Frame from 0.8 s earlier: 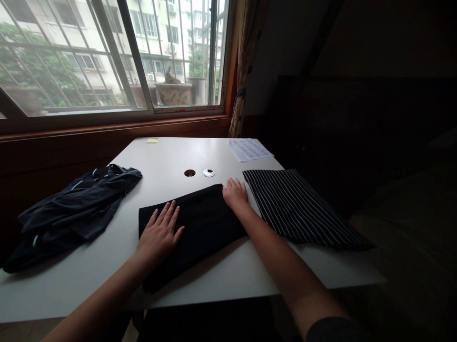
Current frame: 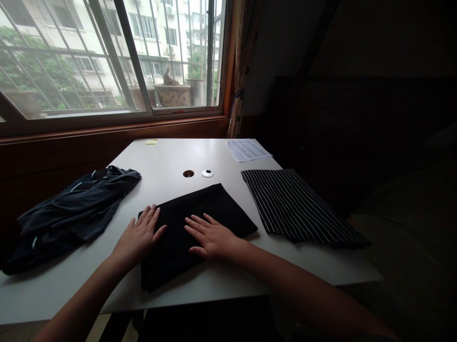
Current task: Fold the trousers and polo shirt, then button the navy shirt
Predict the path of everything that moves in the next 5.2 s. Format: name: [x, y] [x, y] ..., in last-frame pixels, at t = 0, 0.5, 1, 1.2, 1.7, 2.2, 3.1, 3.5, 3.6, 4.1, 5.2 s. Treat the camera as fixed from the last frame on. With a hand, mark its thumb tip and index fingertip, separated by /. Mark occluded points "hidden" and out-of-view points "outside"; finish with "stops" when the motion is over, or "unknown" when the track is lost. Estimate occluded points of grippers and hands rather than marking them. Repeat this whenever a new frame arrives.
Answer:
folded black trousers: [191, 232] [191, 232] [191, 232] [191, 232] [191, 232] [191, 232] [192, 223] [192, 216] [191, 215] [176, 228] [176, 228]
left hand: [162, 227]/[159, 210] [162, 228]/[158, 210] [193, 231]/[190, 211] [191, 236]/[190, 216] [168, 239]/[164, 217] [204, 248]/[207, 223] [179, 250]/[202, 236] [163, 243]/[183, 231] [159, 236]/[176, 225] [119, 226]/[136, 212] [207, 231]/[214, 213]
right hand: [190, 252]/[185, 227] [199, 275]/[189, 243] [204, 218]/[205, 201] [210, 215]/[212, 199] [221, 211]/[224, 197] [221, 212]/[223, 198] [227, 213]/[223, 202] [227, 214]/[227, 209] [225, 217]/[226, 212] [212, 250]/[206, 249] [221, 219]/[217, 212]

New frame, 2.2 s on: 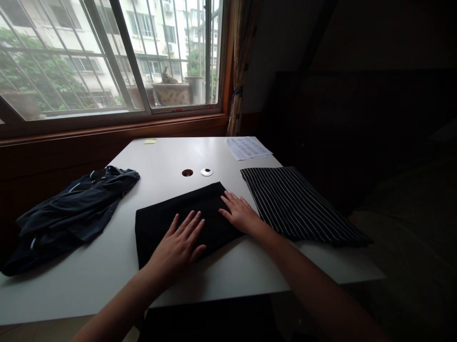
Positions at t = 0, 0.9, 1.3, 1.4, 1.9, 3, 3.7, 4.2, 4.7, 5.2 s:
folded black trousers: [190, 230] [190, 222] [190, 216] [189, 214] [173, 228] stops
left hand: [202, 247]/[205, 223] [177, 250]/[200, 235] [161, 242]/[181, 230] [157, 236]/[174, 224] [117, 226]/[134, 212] [206, 230]/[213, 212] [207, 230]/[216, 214] [207, 230]/[211, 210] [199, 208]/[203, 194] [188, 196]/[187, 185]
right hand: [220, 211]/[222, 197] [225, 212]/[222, 201] [225, 213]/[226, 208] [224, 216]/[225, 211] [210, 250]/[204, 249] [219, 218]/[215, 211] [219, 218]/[218, 215] [220, 218]/[219, 218] stops

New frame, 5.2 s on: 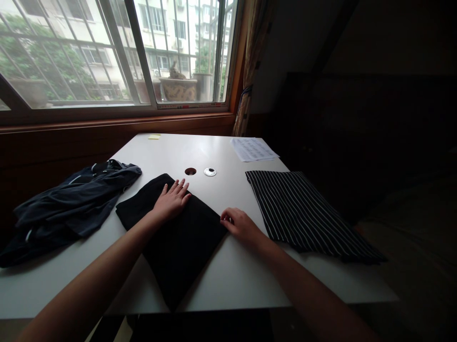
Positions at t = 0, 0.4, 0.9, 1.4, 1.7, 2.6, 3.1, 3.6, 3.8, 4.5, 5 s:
left hand: [190, 196]/[189, 184] [179, 189]/[179, 175] [179, 184]/[181, 183] [176, 181]/[175, 181] [175, 179]/[175, 177] [207, 230]/[208, 211] [204, 231]/[207, 209] [199, 224]/[203, 205] [191, 212]/[192, 195] [168, 182]/[164, 174] [170, 175]/[166, 174]
right hand: [224, 222]/[222, 222] [225, 222]/[222, 222] [225, 222]/[221, 223] [225, 222]/[221, 223] [225, 223]/[222, 223] [227, 225]/[224, 225] [226, 224]/[223, 225] [212, 235]/[202, 224] stops

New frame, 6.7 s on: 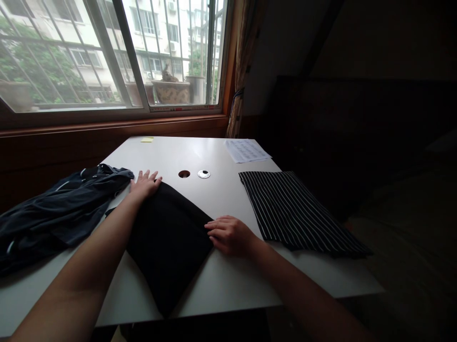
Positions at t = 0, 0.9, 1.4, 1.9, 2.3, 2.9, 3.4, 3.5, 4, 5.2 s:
folded black trousers: [165, 234] [166, 234] [180, 209] [180, 209] [181, 208] [186, 214] [182, 233] [179, 235] [177, 238] [204, 247]
left hand: [161, 177]/[157, 172] [160, 200]/[166, 189] [158, 198]/[162, 187] [158, 197]/[162, 187] [156, 199]/[161, 190] [151, 222]/[155, 221] [155, 243]/[144, 254] [155, 246]/[141, 258] [146, 231]/[150, 216] [169, 214]/[169, 204]
right hand: [212, 238]/[209, 238] [197, 265]/[195, 266] [233, 212]/[228, 212] [217, 238]/[214, 230] [226, 224]/[224, 226] [239, 207]/[237, 209] [238, 206]/[233, 202] [238, 206]/[231, 201] [235, 206]/[230, 201] [229, 213]/[226, 206]

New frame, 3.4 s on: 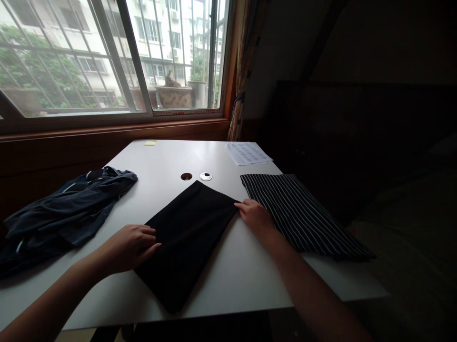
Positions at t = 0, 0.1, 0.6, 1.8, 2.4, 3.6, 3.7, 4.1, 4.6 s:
folded black trousers: [184, 235] [182, 237] [179, 239] [206, 249] stops
left hand: [159, 245]/[148, 255] [158, 247]/[145, 259] [149, 232]/[154, 218] [172, 215]/[172, 206] [191, 211]/[191, 198] [199, 205]/[194, 193] [198, 204]/[193, 192] [186, 198]/[183, 188] [179, 194]/[179, 192]
right hand: [240, 208]/[234, 205] [240, 209]/[233, 203] [236, 209]/[232, 203] [230, 216]/[228, 209] [232, 214]/[228, 209] [209, 207]/[213, 193] [212, 206]/[216, 193] [220, 204]/[225, 192] [226, 197]/[230, 192]

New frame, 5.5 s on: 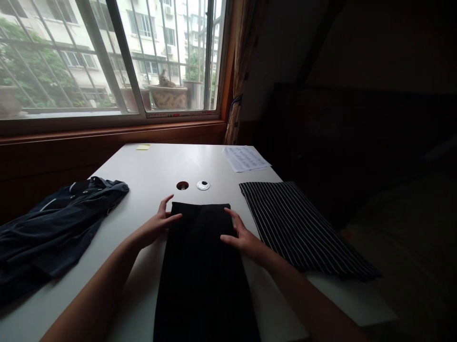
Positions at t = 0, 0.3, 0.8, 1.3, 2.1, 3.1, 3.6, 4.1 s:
folded black trousers: [203, 264] [203, 270] [224, 265] [299, 218] [295, 219] [298, 223] [297, 226] [295, 225]
left hand: [182, 213]/[175, 199] [182, 232]/[184, 202] [199, 233]/[200, 200] [257, 192]/[248, 167] [280, 218]/[264, 201] [285, 230]/[272, 207] [280, 248]/[271, 222] [296, 270]/[307, 255]
right hand: [224, 236]/[226, 210] [226, 269]/[227, 231] [257, 266]/[255, 232] [318, 201]/[312, 179] [311, 215]/[310, 203] [324, 220]/[322, 210] [325, 234]/[322, 224] unknown

